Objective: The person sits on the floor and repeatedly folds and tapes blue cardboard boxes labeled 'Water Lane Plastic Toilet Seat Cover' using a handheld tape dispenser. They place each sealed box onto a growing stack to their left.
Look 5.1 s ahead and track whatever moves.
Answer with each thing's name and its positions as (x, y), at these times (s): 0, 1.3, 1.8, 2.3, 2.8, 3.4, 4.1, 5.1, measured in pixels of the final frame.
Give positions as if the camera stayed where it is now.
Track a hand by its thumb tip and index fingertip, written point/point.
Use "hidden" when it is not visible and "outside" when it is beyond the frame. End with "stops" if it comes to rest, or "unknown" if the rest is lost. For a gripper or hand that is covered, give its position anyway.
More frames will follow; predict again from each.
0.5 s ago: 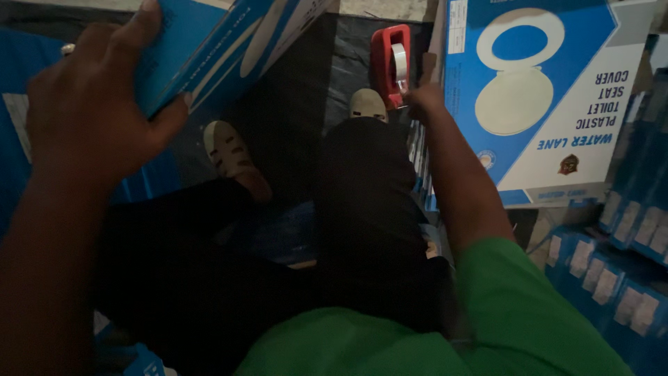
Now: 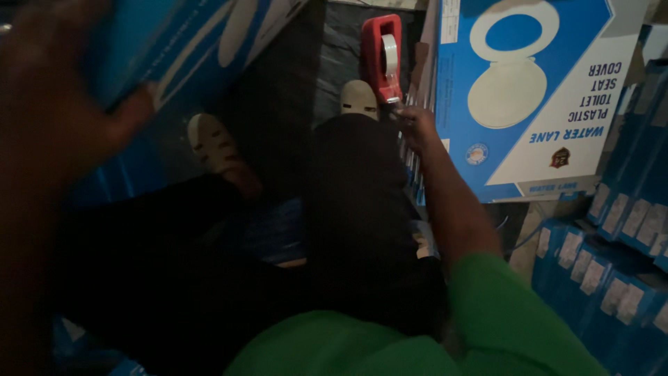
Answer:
assembled blue and white toilet seat cover box: (193, 47) (172, 9) (105, 45) (90, 27) (78, 48) (72, 46) (88, 41) (99, 26)
short strip of clear tape: (398, 109) hidden (96, 41) (93, 95) (98, 108) (109, 98) (145, 88) hidden
left hand: (141, 94)/(106, 9) (140, 80)/(74, 21) (105, 147)/(50, 98) (99, 136)/(71, 119) (97, 140)/(64, 132) (92, 140)/(42, 107) (83, 127)/(60, 99) (81, 135)/(58, 105)
right hand: (401, 110)/(400, 108) (473, 80)/(460, 76) (99, 34)/(87, 12) (103, 86)/(114, 92) (103, 103)/(120, 116) (107, 105)/(131, 109) (143, 100)/(174, 99) (113, 132)/(61, 89)

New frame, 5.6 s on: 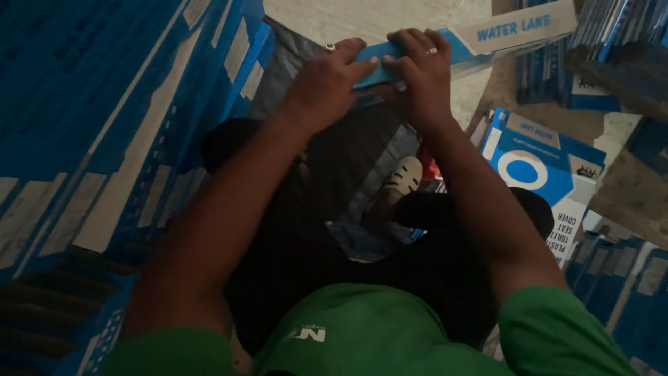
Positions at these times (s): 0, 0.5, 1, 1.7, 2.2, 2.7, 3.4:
assembled blue and white toilet seat cover box: (461, 49) (475, 45) (449, 65) outside (608, 109) hidden hidden
left hand: (360, 88)/(375, 59) (358, 93)/(363, 62) (357, 96)/(361, 59) outside (396, 128)/(416, 143) unknown
right hand: (374, 89)/(390, 61) (378, 63)/(405, 41) (467, 130)/(477, 121) (443, 178)/(451, 166) (640, 234)/(605, 182) unknown

